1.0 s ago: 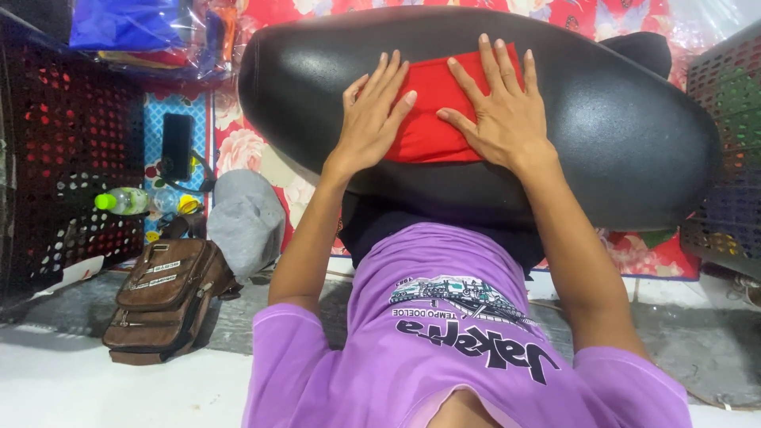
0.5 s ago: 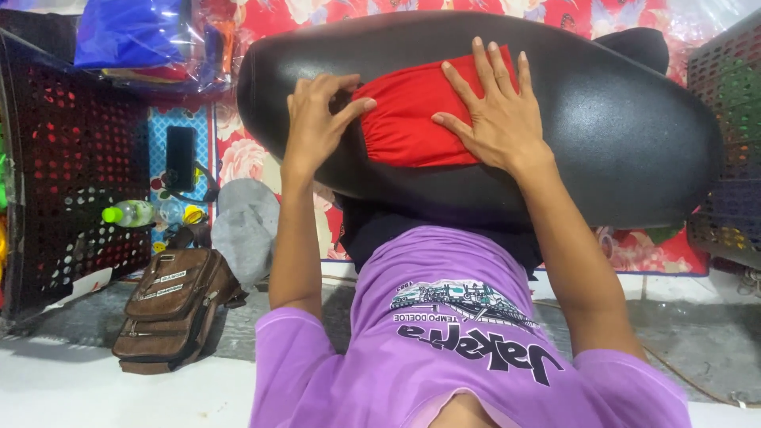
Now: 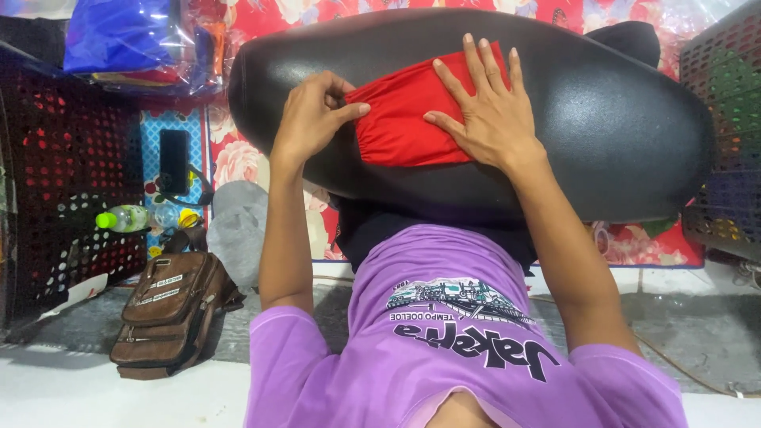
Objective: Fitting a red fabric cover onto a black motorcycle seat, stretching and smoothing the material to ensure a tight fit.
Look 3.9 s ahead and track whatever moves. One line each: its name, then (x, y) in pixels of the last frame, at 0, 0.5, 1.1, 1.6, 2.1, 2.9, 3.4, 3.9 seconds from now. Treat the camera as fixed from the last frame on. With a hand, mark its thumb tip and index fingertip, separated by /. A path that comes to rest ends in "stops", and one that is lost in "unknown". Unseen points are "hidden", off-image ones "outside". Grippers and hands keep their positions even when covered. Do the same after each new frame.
red fabric cover: (422, 109) (426, 108) (446, 73) (454, 99) (453, 102) (452, 90) (452, 85) (457, 91)
left hand: (369, 110)/(353, 100) (376, 116)/(357, 102) (384, 114)/(389, 83) (469, 172)/(480, 174) (462, 181)/(473, 179) (455, 178)/(465, 176) (439, 194)/(443, 186) (385, 29)/(391, 31)
right hand: (426, 115)/(434, 58) (427, 114)/(435, 56) (414, 115)/(421, 86) (486, 136)/(467, 136) (482, 172)/(470, 157) (494, 166)/(546, 137) (418, 151)/(423, 99) (411, 171)/(420, 110)

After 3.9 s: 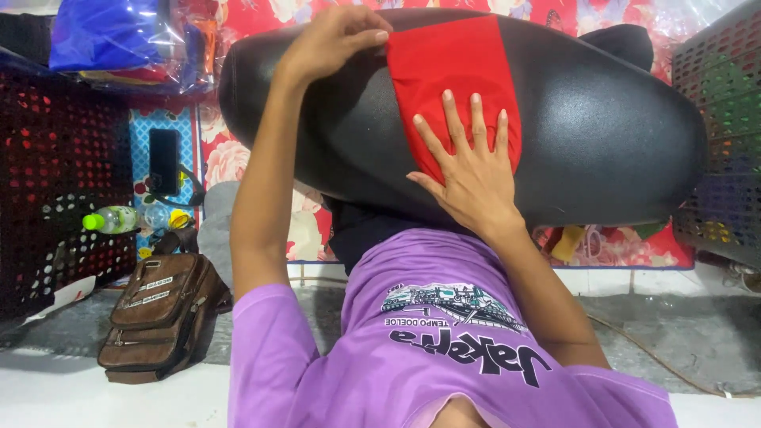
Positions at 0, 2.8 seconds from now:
red fabric cover: (454, 95) (492, 21)
left hand: (382, 31)/(388, 33) (482, 140)/(443, 183)

